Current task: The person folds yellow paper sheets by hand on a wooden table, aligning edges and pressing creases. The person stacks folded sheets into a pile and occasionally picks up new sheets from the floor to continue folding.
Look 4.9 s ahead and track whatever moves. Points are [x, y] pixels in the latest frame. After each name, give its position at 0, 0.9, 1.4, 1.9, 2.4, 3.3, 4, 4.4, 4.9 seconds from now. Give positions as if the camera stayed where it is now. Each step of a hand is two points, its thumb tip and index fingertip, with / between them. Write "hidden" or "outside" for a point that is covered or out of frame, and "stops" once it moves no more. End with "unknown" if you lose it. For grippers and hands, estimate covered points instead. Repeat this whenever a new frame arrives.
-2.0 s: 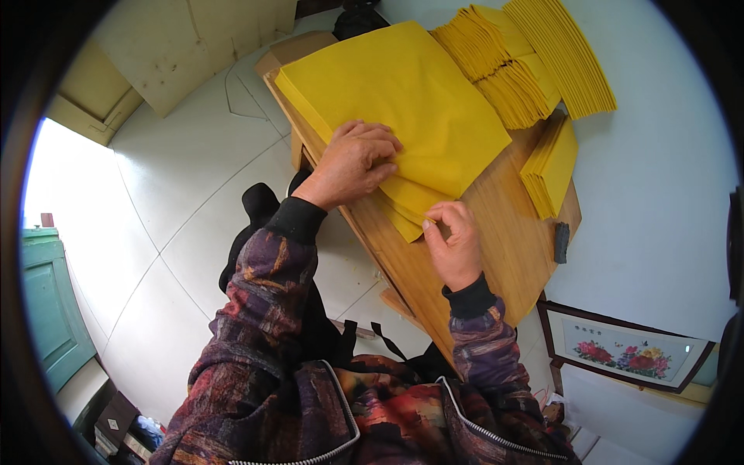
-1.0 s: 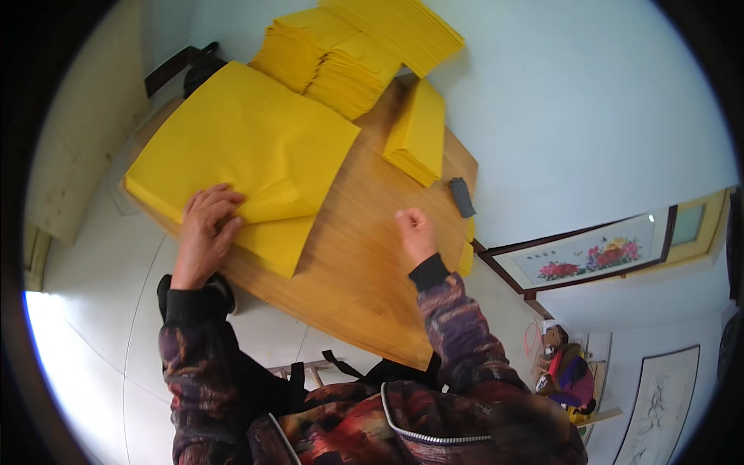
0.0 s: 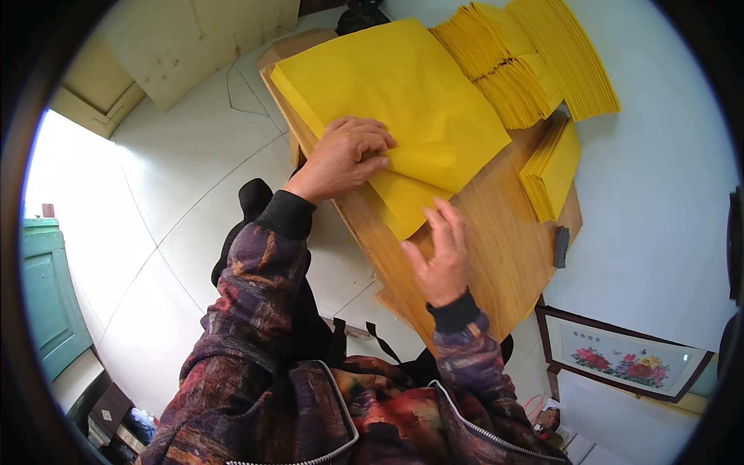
left hand: [382, 162]/[377, 158] [385, 176]/[383, 167] [387, 164]/[384, 157] [380, 179]/[379, 169] [385, 165]/[382, 159] [378, 184]/[379, 165] [382, 177]/[381, 167] [375, 187]/[379, 165] [376, 183]/[377, 167]
right hand: [416, 243]/[430, 222] [430, 205]/[433, 205] [415, 231]/[422, 216] [424, 218]/[431, 215] [419, 221]/[432, 206] [420, 220]/[429, 216] [418, 220]/[427, 219] [420, 219]/[429, 217] [419, 218]/[429, 212]

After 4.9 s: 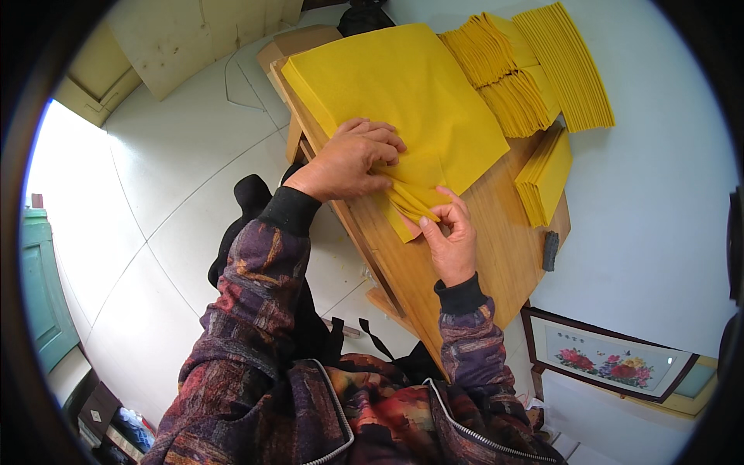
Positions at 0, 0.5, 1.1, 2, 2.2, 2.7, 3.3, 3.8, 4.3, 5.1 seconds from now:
left hand: [382, 184]/[383, 169] [389, 173]/[387, 167] [388, 173]/[387, 165] [380, 169]/[375, 165] [385, 170]/[379, 164] [389, 170]/[387, 164] [391, 183]/[386, 171] [390, 169]/[387, 164] stops
right hand: [421, 220]/[431, 215] [417, 226]/[427, 211] [421, 223]/[427, 222] [546, 256]/[547, 259] [535, 256]/[534, 260] [416, 226]/[422, 216] [427, 213]/[430, 214] [423, 222]/[433, 206] [424, 219]/[428, 218] [418, 233]/[440, 210]

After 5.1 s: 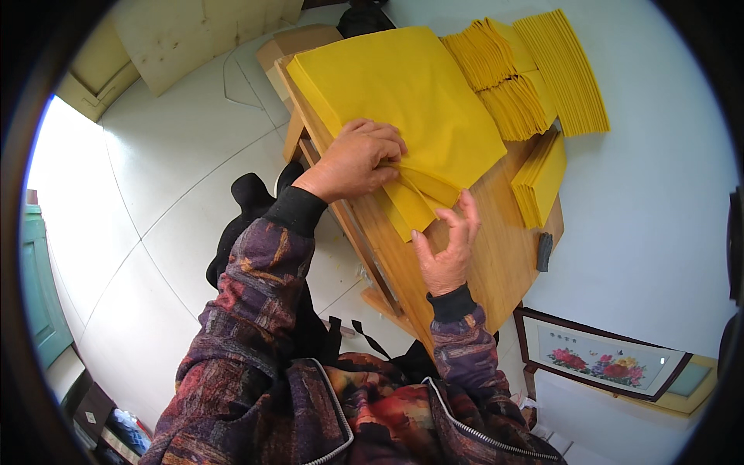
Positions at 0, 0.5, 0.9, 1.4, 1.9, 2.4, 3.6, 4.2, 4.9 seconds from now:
right hand: [418, 233]/[441, 211] [420, 229]/[424, 220] [425, 222]/[429, 220] [426, 225]/[440, 212] [421, 226]/[425, 223] [424, 223]/[429, 219] [421, 222]/[425, 221] [421, 221]/[427, 219] [417, 221]/[424, 213]

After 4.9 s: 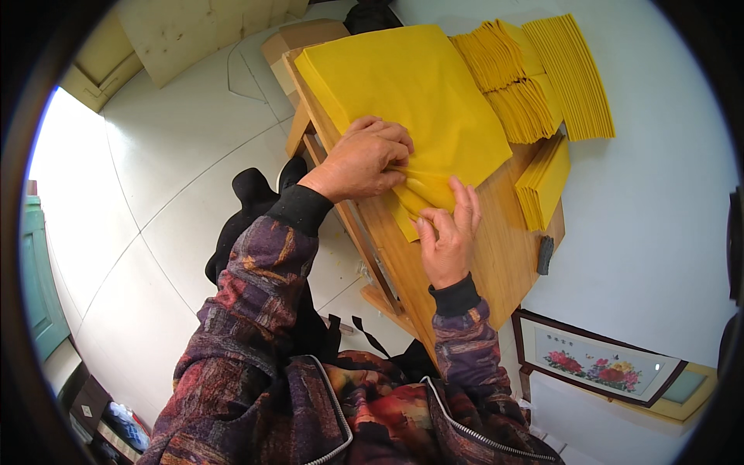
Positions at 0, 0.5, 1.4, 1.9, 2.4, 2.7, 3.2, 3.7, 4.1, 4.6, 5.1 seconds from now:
large yellow paper sheets: [407, 110] [406, 110] [411, 112] [433, 120] [415, 111] [411, 110] [405, 109] stops
left hand: [395, 178]/[390, 170] [396, 177]/[392, 171] [387, 177]/[388, 165] [370, 170]/[373, 161] [390, 170]/[386, 165] [396, 171]/[393, 164] [400, 171]/[395, 166] [396, 183]/[395, 173] [397, 178]/[393, 170] [396, 182]/[394, 170] [394, 188]/[395, 171]
right hand: [421, 221]/[429, 213] [421, 218]/[429, 219] [435, 225]/[443, 220] [529, 265]/[536, 266] [504, 263]/[505, 262] [415, 228]/[426, 210] [429, 217]/[433, 215] [430, 213]/[435, 212] [427, 217]/[437, 206] [423, 221]/[430, 220] [428, 218]/[433, 216]

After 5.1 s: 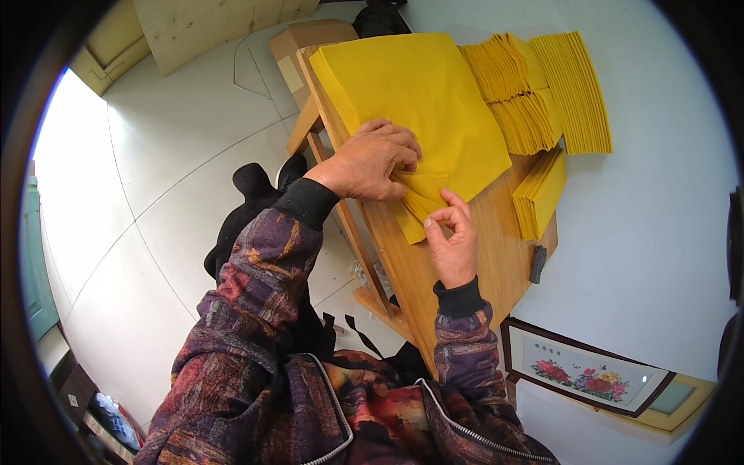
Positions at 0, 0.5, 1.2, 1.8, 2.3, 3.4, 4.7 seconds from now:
right hand: [428, 222]/[434, 220] [429, 221]/[434, 220] [426, 225]/[438, 209] [426, 224]/[433, 224] [430, 220]/[436, 219] [454, 208]/[461, 208] [435, 217]/[435, 221]

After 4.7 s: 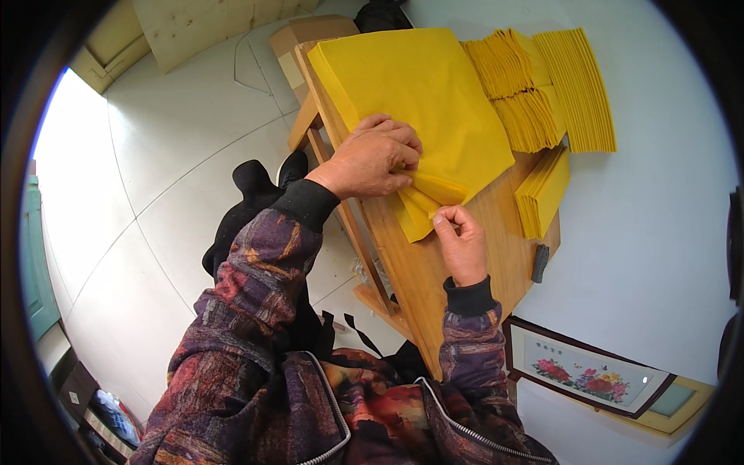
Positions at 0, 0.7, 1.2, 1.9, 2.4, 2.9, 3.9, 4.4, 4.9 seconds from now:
right hand: [435, 215]/[436, 219] [440, 230]/[446, 223] [425, 230]/[430, 226] [424, 227]/[430, 229] [420, 233]/[430, 227] [425, 237]/[432, 232] [531, 268]/[536, 273] [417, 235]/[427, 220] [431, 226]/[435, 224]

